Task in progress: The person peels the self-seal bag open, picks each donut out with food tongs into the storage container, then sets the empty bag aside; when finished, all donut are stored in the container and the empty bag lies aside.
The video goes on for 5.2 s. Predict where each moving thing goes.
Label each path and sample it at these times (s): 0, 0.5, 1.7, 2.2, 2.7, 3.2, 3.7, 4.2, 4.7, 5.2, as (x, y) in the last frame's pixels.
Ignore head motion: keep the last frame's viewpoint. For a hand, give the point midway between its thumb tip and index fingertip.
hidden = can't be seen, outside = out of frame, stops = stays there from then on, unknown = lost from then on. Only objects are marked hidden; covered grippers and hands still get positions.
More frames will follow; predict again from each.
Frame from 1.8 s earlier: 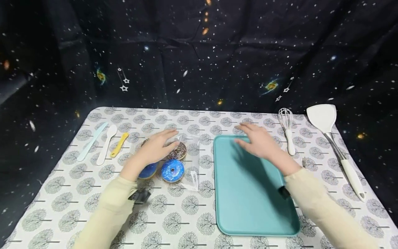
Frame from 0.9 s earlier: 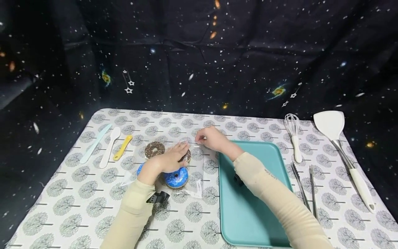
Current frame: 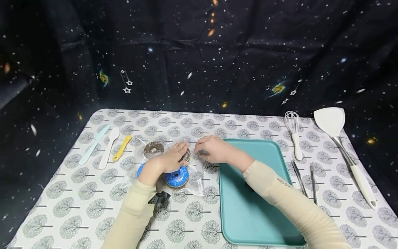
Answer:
right hand: (196, 154) (195, 156) (206, 167) (195, 178) (203, 181) (209, 186) (222, 196) (231, 213) (233, 210) (271, 185)

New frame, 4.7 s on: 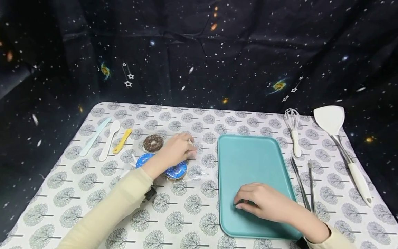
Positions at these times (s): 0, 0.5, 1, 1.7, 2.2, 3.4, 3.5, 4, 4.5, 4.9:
metal food tongs: (307, 185) (307, 185) (307, 185) (309, 180) (282, 160) (210, 153) (209, 153) (205, 153) (207, 156) (218, 157)
chocolate sprinkle donut: (182, 149) (182, 149) (182, 149) (182, 149) (182, 149) (182, 149) (182, 149) (182, 149) (182, 152) (192, 151)
left hand: (194, 151) (193, 145) (191, 144) (188, 144) stops
right hand: (232, 204) (269, 181) (300, 178) (304, 178) (279, 160) (210, 152) (209, 152) (205, 154) (208, 156) (219, 156)

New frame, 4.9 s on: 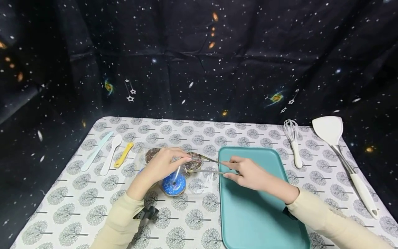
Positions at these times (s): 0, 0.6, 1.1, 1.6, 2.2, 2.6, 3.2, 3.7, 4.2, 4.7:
metal food tongs: (218, 167) (250, 176) (261, 171) (265, 172) (256, 173) (233, 174) (210, 176) (203, 176) (201, 180) (208, 178)
chocolate sprinkle donut: (192, 163) (219, 166) (232, 158) stops
right hand: (219, 167) (250, 176) (260, 170) (264, 172) (255, 172) (231, 173) (210, 174) (206, 173) (205, 179) (211, 177)

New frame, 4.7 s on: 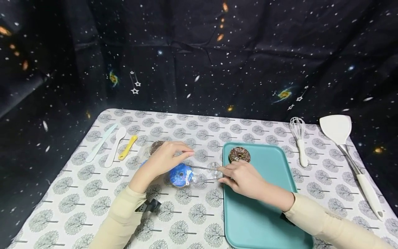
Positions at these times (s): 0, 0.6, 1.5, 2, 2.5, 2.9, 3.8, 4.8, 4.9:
metal food tongs: (212, 174) (245, 172) (301, 174) (303, 177) (306, 177) (290, 176) (215, 163) (185, 157) (184, 157)
blue frosted donut: (181, 175) (212, 165) (270, 155) (274, 159) stops
left hand: (192, 153) (192, 153) (192, 153) (191, 152) (191, 151) (191, 151) (190, 149) (186, 146) (186, 147)
right hand: (215, 173) (246, 172) (301, 175) (303, 180) (306, 179) (289, 176) (217, 162) (187, 157) (186, 157)

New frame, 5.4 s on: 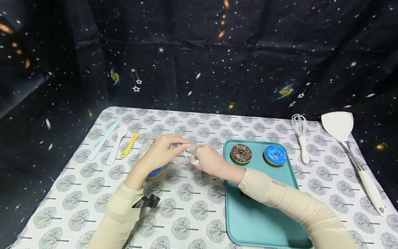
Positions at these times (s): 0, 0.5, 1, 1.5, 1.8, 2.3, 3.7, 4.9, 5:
metal food tongs: (185, 155) (192, 158) (219, 161) (228, 167) (246, 173) (284, 195) (291, 202) (199, 157) (195, 158)
chocolate sprinkle donut: hidden hidden (191, 154) (196, 162) (212, 166) (244, 186) (244, 204) stops
right hand: (189, 156) (194, 158) (222, 162) (230, 168) (250, 173) (287, 196) (290, 198) (201, 157) (196, 158)

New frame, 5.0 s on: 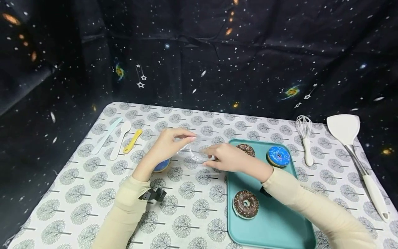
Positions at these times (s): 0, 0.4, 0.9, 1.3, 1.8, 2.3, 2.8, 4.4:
metal food tongs: (198, 157) (188, 157) (183, 155) (183, 155) (195, 156) (232, 159) (274, 176) (352, 217)
blue frosted donut: (160, 165) (160, 165) (160, 165) (163, 162) (167, 160) (201, 154) (238, 163) (285, 209)
left hand: (193, 137) (193, 137) (192, 137) (191, 137) (192, 138) (191, 140) (193, 144) (193, 157)
right hand: (199, 157) (189, 156) (187, 156) (186, 156) (198, 156) (234, 161) (277, 179) (344, 219)

